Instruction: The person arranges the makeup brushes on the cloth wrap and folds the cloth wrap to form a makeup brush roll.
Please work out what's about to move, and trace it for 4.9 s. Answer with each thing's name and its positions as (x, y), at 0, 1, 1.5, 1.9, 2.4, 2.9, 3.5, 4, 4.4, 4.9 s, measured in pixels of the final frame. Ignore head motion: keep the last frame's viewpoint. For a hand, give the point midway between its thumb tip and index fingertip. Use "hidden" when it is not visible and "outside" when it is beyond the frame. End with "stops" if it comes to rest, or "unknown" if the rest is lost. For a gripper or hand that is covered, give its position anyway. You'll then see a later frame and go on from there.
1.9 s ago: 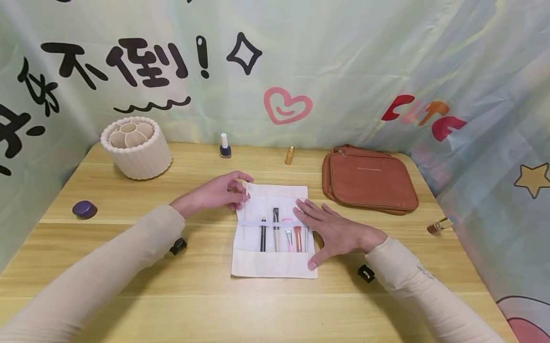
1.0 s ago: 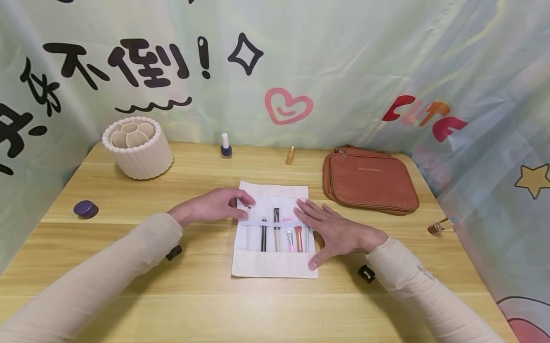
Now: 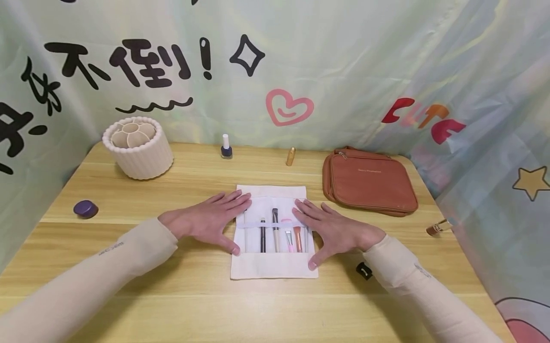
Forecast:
white cloth brush wrap: (274, 232) (263, 238) (261, 238) (250, 234) (244, 235) (255, 228) (256, 229) (256, 227) (256, 219) (257, 216)
left hand: (250, 227) (245, 211) (245, 215) (219, 232) (226, 227) (228, 235) (231, 239) (232, 251) (225, 239) (223, 222)
right hand: (306, 238) (299, 237) (295, 236) (296, 213) (282, 244) (296, 231) (294, 236) (294, 256) (302, 245) (302, 221)

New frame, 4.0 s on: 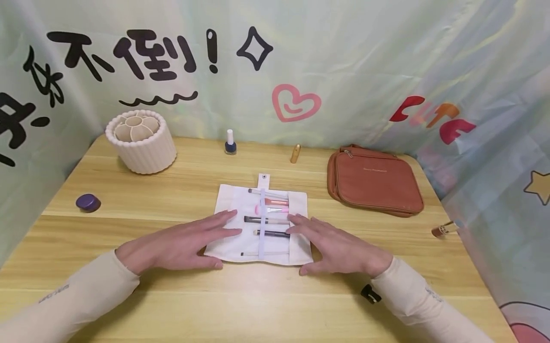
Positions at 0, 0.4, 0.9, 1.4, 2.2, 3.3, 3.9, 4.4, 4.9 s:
white cloth brush wrap: (260, 225) (261, 217) stops
left hand: (235, 249) (229, 237) (227, 219) (227, 217) (232, 227) (234, 220) (235, 204) (235, 206) (238, 207)
right hand: (298, 255) (307, 244) (306, 220) (303, 218) (301, 224) (307, 224) (308, 214) (306, 211) (294, 216)

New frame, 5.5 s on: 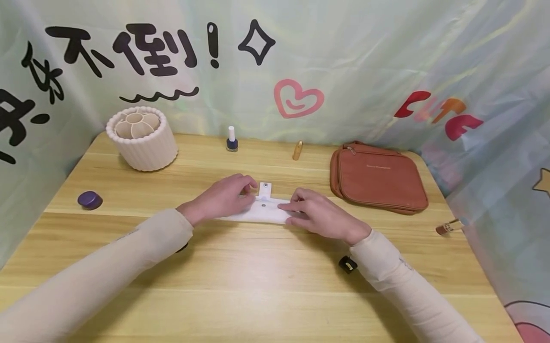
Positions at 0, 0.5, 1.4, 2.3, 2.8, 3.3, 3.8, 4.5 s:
left hand: (260, 193) (267, 182) (268, 203) stops

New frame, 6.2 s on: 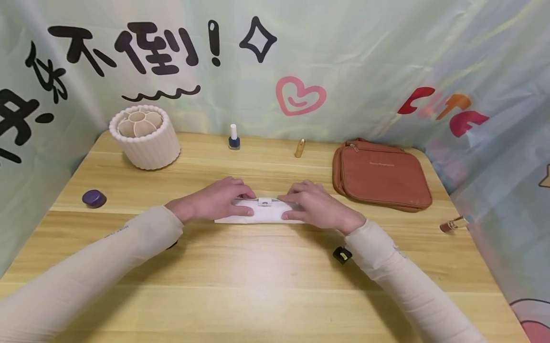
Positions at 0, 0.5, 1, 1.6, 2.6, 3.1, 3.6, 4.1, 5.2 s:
white cloth brush wrap: (265, 212) (267, 216) (267, 220) (270, 215) (269, 215) (267, 215) (267, 220) (272, 222) (264, 218)
left hand: (258, 209) (264, 210) (259, 222) (248, 214) (248, 217) (252, 213) (253, 213) (254, 219) (224, 210)
right hand: (284, 209) (281, 215) (281, 226) (303, 216) (299, 217) (292, 211) (287, 213) (287, 224) (314, 214)

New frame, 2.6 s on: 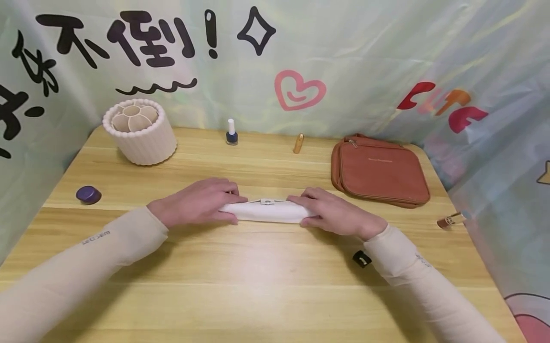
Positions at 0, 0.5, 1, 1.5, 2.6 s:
left hand: (246, 214) (250, 209) (251, 209) (253, 216) (222, 207)
right hand: (298, 213) (291, 207) (285, 210) (286, 221) (313, 211)

